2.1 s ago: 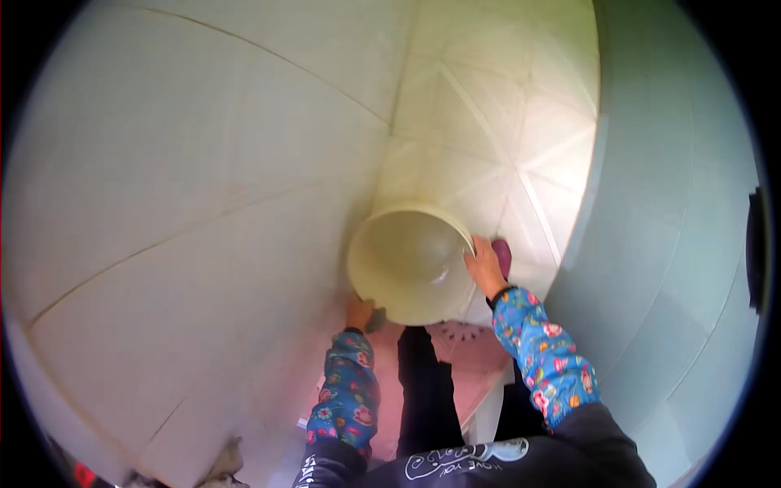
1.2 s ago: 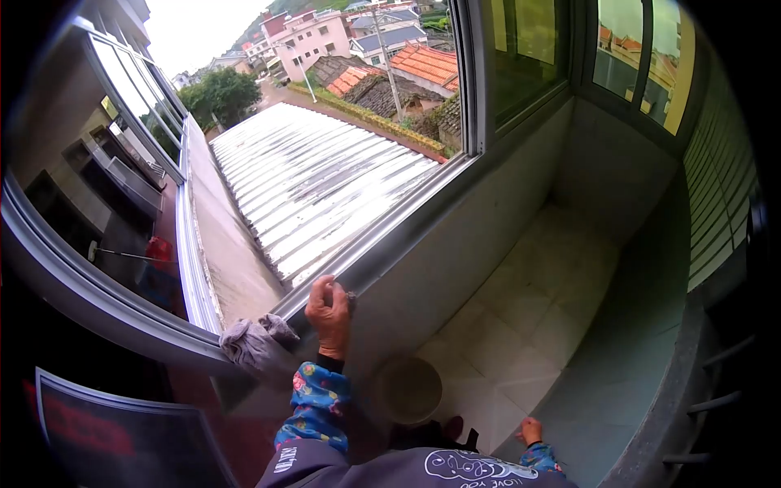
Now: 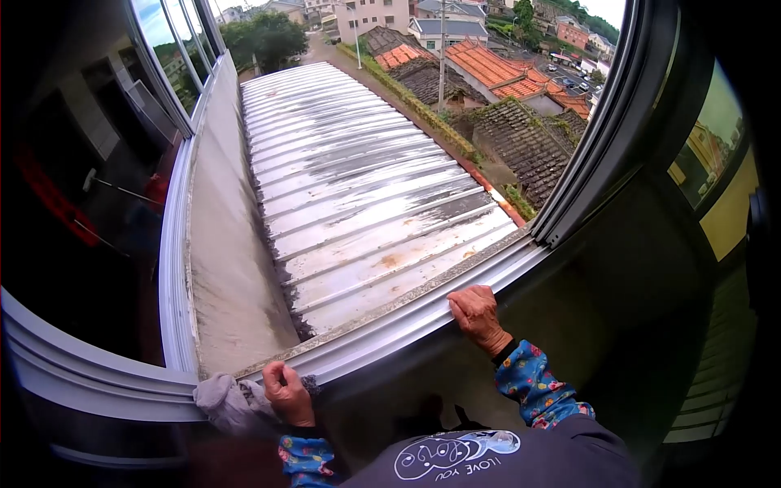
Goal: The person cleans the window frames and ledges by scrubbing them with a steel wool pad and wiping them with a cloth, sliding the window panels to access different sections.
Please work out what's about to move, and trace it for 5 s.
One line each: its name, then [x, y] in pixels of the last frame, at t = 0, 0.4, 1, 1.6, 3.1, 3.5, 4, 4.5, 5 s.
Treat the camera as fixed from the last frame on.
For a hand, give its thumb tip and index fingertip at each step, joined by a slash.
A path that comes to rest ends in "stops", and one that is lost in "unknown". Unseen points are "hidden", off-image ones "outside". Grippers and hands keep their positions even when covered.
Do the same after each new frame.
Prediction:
left hand: [285, 367]/[282, 365] [282, 359]/[281, 360] [275, 364]/[273, 364] [272, 365]/[270, 366] [277, 361]/[275, 360] [282, 357]/[284, 360] stops
right hand: [453, 301]/[452, 298] [489, 257]/[487, 250] [484, 262]/[486, 258] [485, 263]/[486, 258] [482, 264]/[482, 261] [481, 265]/[482, 265] [482, 263]/[483, 259] stops

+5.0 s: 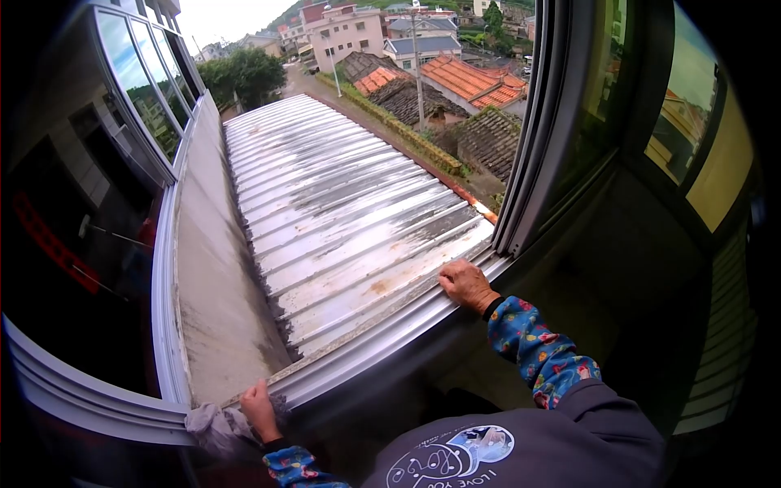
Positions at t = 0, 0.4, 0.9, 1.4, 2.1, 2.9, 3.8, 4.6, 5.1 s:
steel wool pad: [277, 404] [279, 406] [279, 407] [277, 404] [273, 405] [403, 317] [404, 313] [446, 277] [441, 280]
grey cloth: [217, 429] [217, 429] [217, 429] [217, 429] [217, 429] [217, 429] [217, 429] [210, 428] [275, 409]
left hand: [259, 380]/[260, 396] [260, 381]/[262, 399] [257, 382]/[259, 399] [262, 380]/[267, 395] [257, 378]/[260, 392] [393, 288]/[387, 307] [373, 289]/[385, 298] [231, 405]/[218, 405] [269, 370]/[268, 379]
right hand: [441, 279]/[444, 278] [441, 278]/[444, 278] [441, 279]/[444, 278] [443, 278]/[444, 278] [440, 277]/[443, 278] [435, 291]/[435, 289] [415, 307]/[399, 293] [443, 279]/[439, 262] [439, 284]/[435, 269]

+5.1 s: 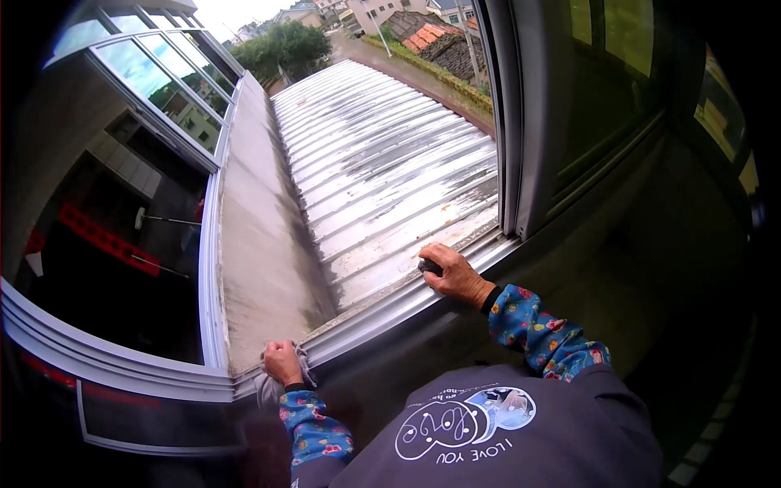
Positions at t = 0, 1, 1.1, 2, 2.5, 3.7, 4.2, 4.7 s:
steel wool pad: [431, 266] [473, 251] [492, 244] [545, 284] [461, 265] [451, 255] stops
grey cloth: [283, 376] [419, 298] [421, 301] [458, 286] [316, 359] [320, 345] [331, 338] [334, 337]
left hand: [283, 341]/[283, 349] [447, 298]/[432, 273] [448, 296]/[435, 276] [483, 282]/[471, 257] [329, 354]/[312, 339] [323, 337]/[301, 336] [334, 331]/[309, 331] [337, 330]/[311, 329]
right hand: [430, 270]/[424, 255] [471, 250]/[468, 231] [488, 244]/[488, 227] [547, 281]/[545, 262] [458, 264]/[454, 247] [451, 261]/[445, 245] stops

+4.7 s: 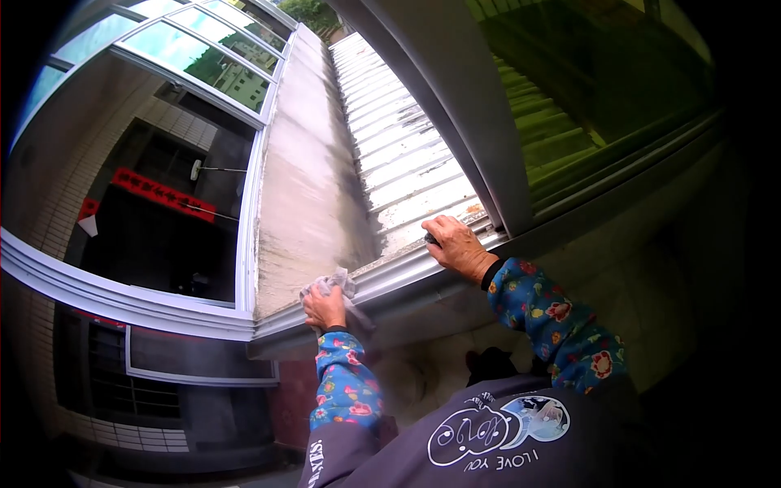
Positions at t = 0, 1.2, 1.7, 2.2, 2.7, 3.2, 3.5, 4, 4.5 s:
steel wool pad: [432, 238] [433, 237] [434, 237] [432, 239] [448, 220] [390, 316] [360, 419] [370, 420] [378, 421]
grey cloth: [334, 295] [334, 295] [335, 295] [336, 294] [343, 295] [352, 305] stops
left hand: [336, 289]/[316, 286] [336, 288]/[316, 285] [335, 287]/[316, 284] [335, 287]/[315, 284] [344, 292]/[319, 285] [398, 460]/[390, 460] [360, 445]/[372, 440] [354, 420]/[361, 412] [376, 422]/[380, 418]
right hand: [432, 243]/[426, 227] [432, 243]/[426, 225] [432, 241]/[427, 225] [434, 247]/[424, 220] [451, 228]/[439, 204] [388, 323]/[385, 302] [359, 427]/[355, 414] [364, 437]/[346, 426] [375, 428]/[368, 421]

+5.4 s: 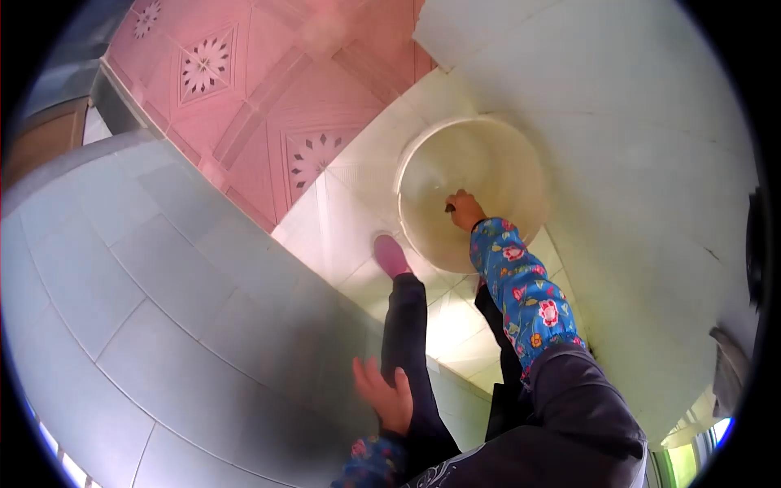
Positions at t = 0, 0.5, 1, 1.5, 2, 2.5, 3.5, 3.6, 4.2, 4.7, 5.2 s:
left hand: [401, 372]/[371, 360] [415, 358]/[381, 332] unknown
right hand: [452, 209]/[447, 204] [507, 164]/[498, 151] [689, 356]/[714, 320] unknown

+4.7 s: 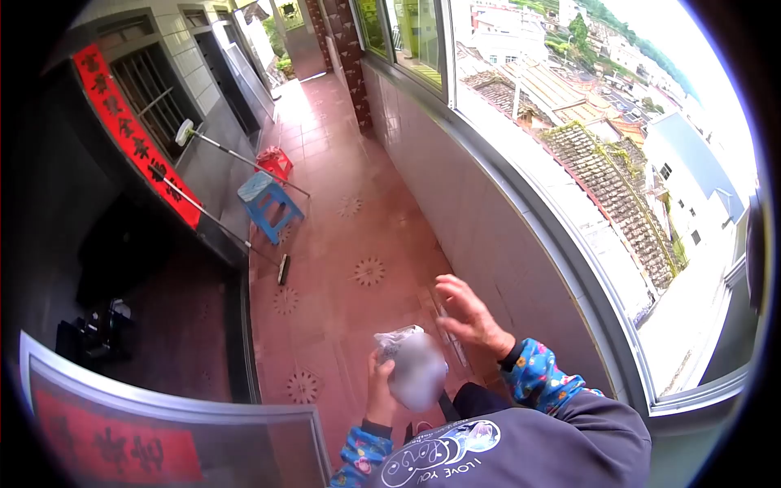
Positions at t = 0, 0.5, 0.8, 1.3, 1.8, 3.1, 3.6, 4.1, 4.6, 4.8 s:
steel wool pad: hidden [333, 225] [333, 168] [358, 112] hidden [401, 124] [402, 122] [383, 109] [358, 90] [353, 85]
grey cloth: [411, 366] [350, 227] [351, 174] [366, 117] [373, 127] [402, 129] [402, 127] [385, 110] [362, 90] [359, 85]
green-tinted sliding window panel: [416, 37] [416, 37] [416, 37] [431, 6] [433, 10] [498, 76] [540, 93] [449, 62] stops
left hand: [390, 362]/[389, 347] [327, 224]/[329, 219] [329, 164]/[340, 163] [361, 111]/[370, 114] [367, 116]/[376, 120] [400, 119]/[404, 122] [401, 118]/[406, 120] [382, 105]/[388, 108] [356, 86]/[361, 91] [352, 81]/[355, 85]
right hand: [441, 323]/[439, 288] [466, 108]/[480, 99] [441, 70]/[468, 64] [441, 67]/[461, 57] [449, 73]/[468, 63] [583, 175]/[596, 189] [625, 227]/[632, 246] [441, 214]/[437, 221] [399, 68]/[401, 67] [398, 60]/[406, 57]

